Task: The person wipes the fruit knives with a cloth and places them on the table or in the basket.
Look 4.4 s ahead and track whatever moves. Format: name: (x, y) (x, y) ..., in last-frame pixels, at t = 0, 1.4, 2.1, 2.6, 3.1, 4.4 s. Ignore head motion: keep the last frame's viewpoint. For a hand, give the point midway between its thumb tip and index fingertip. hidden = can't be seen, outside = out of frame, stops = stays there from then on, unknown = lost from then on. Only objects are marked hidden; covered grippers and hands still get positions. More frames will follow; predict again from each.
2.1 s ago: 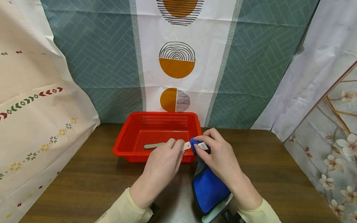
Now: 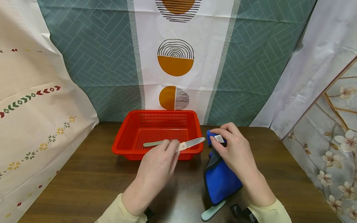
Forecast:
blue cloth: (220, 173) (209, 179) (221, 173) (204, 183) (207, 181) (216, 175)
right hand: (210, 136) (196, 143) (211, 136) (191, 146) (193, 145) (207, 137)

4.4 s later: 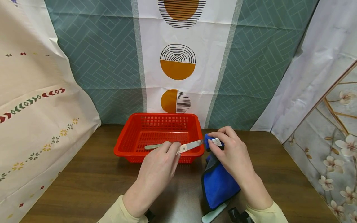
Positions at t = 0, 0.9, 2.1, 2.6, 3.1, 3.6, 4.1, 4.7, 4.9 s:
blue cloth: (217, 178) (220, 176) (219, 176) (215, 180) (207, 188) (208, 188) (211, 185) (216, 180) (218, 178)
right hand: (208, 140) (213, 137) (212, 138) (204, 142) (191, 151) (191, 151) (196, 148) (205, 141) (208, 140)

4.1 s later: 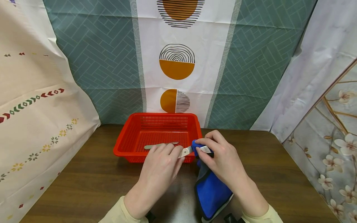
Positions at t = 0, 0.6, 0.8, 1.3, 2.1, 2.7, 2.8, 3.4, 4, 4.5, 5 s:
blue cloth: (210, 185) (215, 180) (218, 178) (219, 177) (206, 188) (209, 184) (211, 183) (216, 178) (216, 181) (206, 188) (211, 185)
right hand: (195, 147) (204, 141) (207, 140) (208, 139) (189, 151) (195, 147) (197, 146) (207, 139) (203, 143) (189, 152) (197, 147)

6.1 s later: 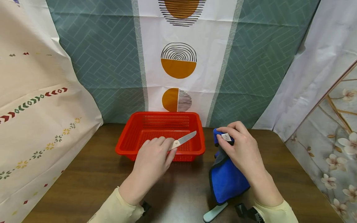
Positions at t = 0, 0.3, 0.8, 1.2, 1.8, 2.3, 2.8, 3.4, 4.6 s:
blue cloth: (226, 173) (232, 171) (240, 168) (238, 168) (235, 170) (234, 173) (235, 173) (239, 174) (257, 184)
cream-handled fruit knife: (176, 144) (169, 136) (169, 134) (166, 138) (163, 138) (162, 143) (161, 144) hidden (159, 144)
left hand: (171, 148) (163, 142) (162, 140) (161, 143) (160, 141) (158, 146) (157, 147) (167, 138) (209, 163)
right hand: (217, 134) (220, 131) (226, 131) (224, 132) (222, 135) (221, 138) (221, 139) (226, 138) (243, 144)

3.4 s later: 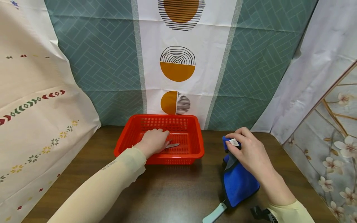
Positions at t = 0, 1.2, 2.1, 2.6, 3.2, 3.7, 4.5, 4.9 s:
blue cloth: (238, 177) (256, 186) (258, 190) (257, 190) (258, 190) (258, 190) (257, 189) (254, 186)
mint-handled fruit knife: (221, 208) (221, 208) (221, 208) (222, 208) (224, 207) (223, 207) (220, 197) (212, 176)
left hand: (166, 140) (208, 166) (217, 206) (218, 211) (215, 209) (213, 207) (212, 197) (203, 178)
right hand: (225, 141) (242, 147) (246, 152) (245, 152) (246, 153) (246, 153) (245, 150) (240, 148)

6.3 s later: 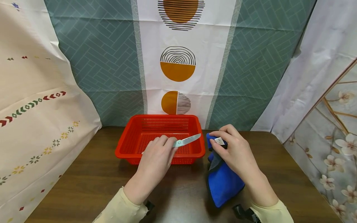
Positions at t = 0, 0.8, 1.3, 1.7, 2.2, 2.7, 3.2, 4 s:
blue cloth: (222, 177) (206, 181) (204, 182) (208, 180) (211, 176) (217, 172) (211, 177) (204, 184)
right hand: (209, 140) (188, 145) (187, 146) (193, 142) (199, 139) (207, 135) (198, 140) (187, 147)

